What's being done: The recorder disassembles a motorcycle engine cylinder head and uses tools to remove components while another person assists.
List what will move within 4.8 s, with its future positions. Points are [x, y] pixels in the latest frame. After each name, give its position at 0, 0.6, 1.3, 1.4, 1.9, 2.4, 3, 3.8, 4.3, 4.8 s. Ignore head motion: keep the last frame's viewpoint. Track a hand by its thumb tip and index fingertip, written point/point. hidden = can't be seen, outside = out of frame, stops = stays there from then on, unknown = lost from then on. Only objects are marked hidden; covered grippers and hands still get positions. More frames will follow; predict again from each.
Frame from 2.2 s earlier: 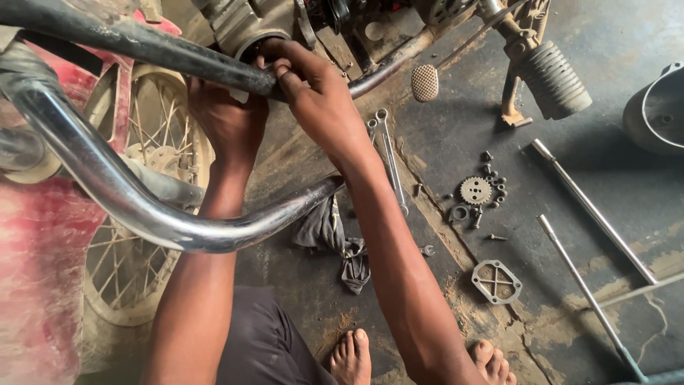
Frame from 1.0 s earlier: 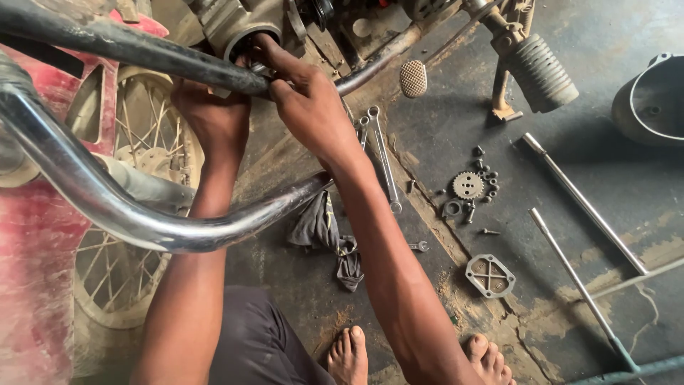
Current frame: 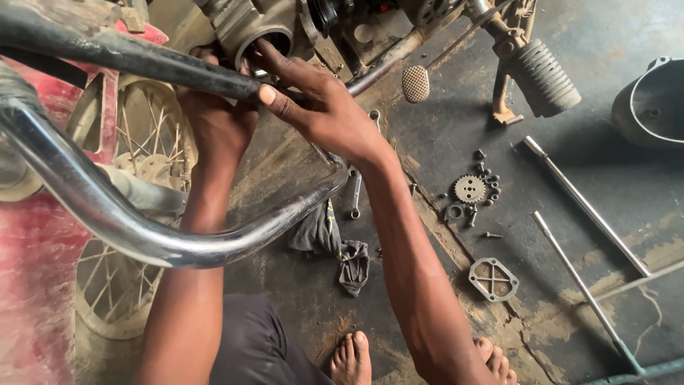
left hand: [249, 67]/[232, 80] [246, 68]/[231, 68] [244, 89]/[245, 85] [240, 84]/[237, 79] [213, 40]/[211, 12] [221, 16]/[231, 6] [228, 44]/[228, 22] [251, 101]/[222, 57] [261, 113]/[233, 67] [261, 107]/[233, 63]
right hand: [262, 103]/[263, 44] [254, 103]/[256, 42] [260, 106]/[261, 45] [257, 109]/[260, 46] [260, 115]/[267, 48] [255, 116]/[263, 47] [246, 134]/[278, 65] [259, 157]/[287, 93] [258, 148]/[283, 84] [254, 152]/[279, 90]

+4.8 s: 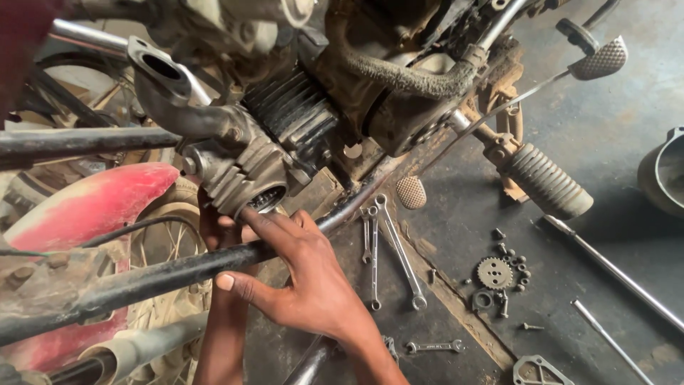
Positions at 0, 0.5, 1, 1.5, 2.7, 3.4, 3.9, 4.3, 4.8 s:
left hand: [247, 208]/[221, 166] [241, 212]/[214, 165] [240, 214]/[199, 176] [233, 213]/[200, 174] [247, 196]/[199, 171] [237, 191]/[202, 171] [236, 195]/[201, 173] [240, 187]/[199, 171] [238, 194]/[192, 173]
right hand: [222, 289]/[251, 209] [232, 288]/[257, 212] [242, 309]/[263, 204] [254, 296]/[259, 201] [228, 280]/[248, 191] [239, 261]/[278, 217] [243, 252]/[268, 202] [240, 254]/[261, 193] [228, 269]/[232, 202]

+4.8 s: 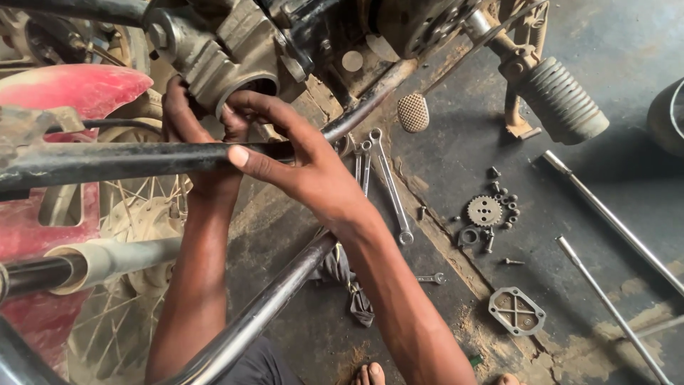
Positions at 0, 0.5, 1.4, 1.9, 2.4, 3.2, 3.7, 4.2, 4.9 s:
left hand: [234, 104]/[182, 76] [229, 105]/[178, 79] [223, 92]/[177, 65] [222, 96]/[172, 85] [213, 93]/[165, 74] [161, 76]/[148, 37] [208, 103]/[166, 50] [219, 81]/[216, 60] [214, 57]/[202, 35]
right hand: [232, 162]/[231, 99] [241, 141]/[236, 87] [253, 139]/[260, 87] [232, 151]/[254, 89] [245, 138]/[257, 97] [291, 119]/[282, 110] [292, 139]/[281, 124] [361, 148]/[377, 107] [360, 95]/[329, 40]

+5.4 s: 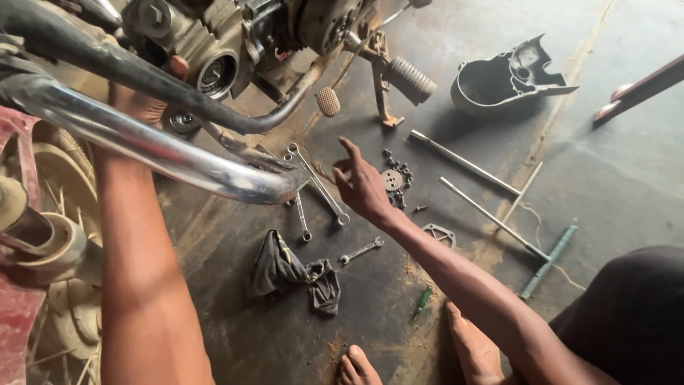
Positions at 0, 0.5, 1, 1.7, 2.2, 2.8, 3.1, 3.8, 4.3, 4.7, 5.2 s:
left hand: [189, 70]/[167, 48] [215, 91]/[164, 40] [193, 83]/[168, 48] [174, 87]/[167, 71] [160, 106]/[131, 98] [188, 91]/[157, 97] [187, 111]/[161, 92] [141, 18]/[123, 9] [141, 14]/outside [147, 11]/outside [149, 6]/outside
right hand: [334, 172]/[342, 137] [270, 85]/[271, 23] [273, 45]/[253, 4] [360, 182]/[352, 166] [351, 197]/[350, 188] [291, 124]/[286, 116] [223, 63]/[220, 59] [198, 31]/[194, 35] [193, 33]/[196, 38] [195, 21]/[200, 32] [202, 20]/[218, 31]

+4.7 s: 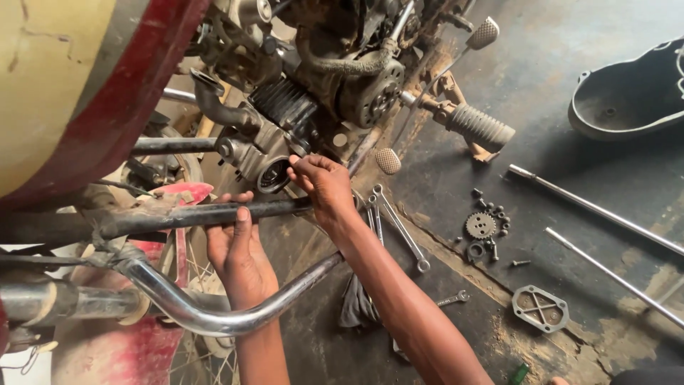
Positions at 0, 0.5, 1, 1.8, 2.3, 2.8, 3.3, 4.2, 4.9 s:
right hand: [294, 159]/[298, 164] [297, 158]/[314, 151] [294, 157]/[310, 151] [297, 158]/[312, 149] [294, 158]/[313, 148] [295, 158]/[312, 148] [290, 157]/[313, 148] [290, 154]/[314, 144] [293, 153]/[314, 142]

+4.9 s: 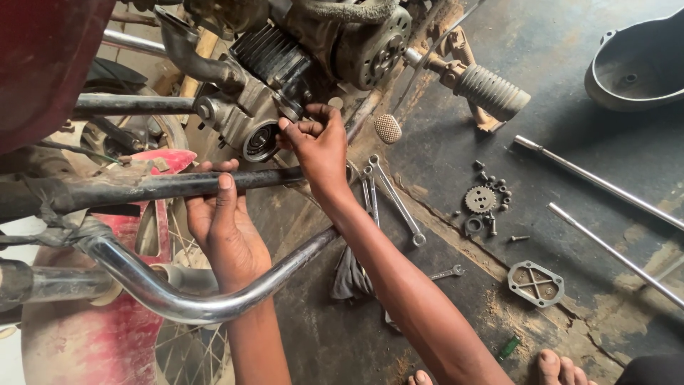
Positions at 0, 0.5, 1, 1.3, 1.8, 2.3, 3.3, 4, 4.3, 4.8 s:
right hand: [283, 119]/[308, 107] [278, 116]/[285, 135] [277, 117]/[286, 140] [280, 118]/[280, 133] [273, 119]/[284, 139] [275, 117]/[278, 134] stops

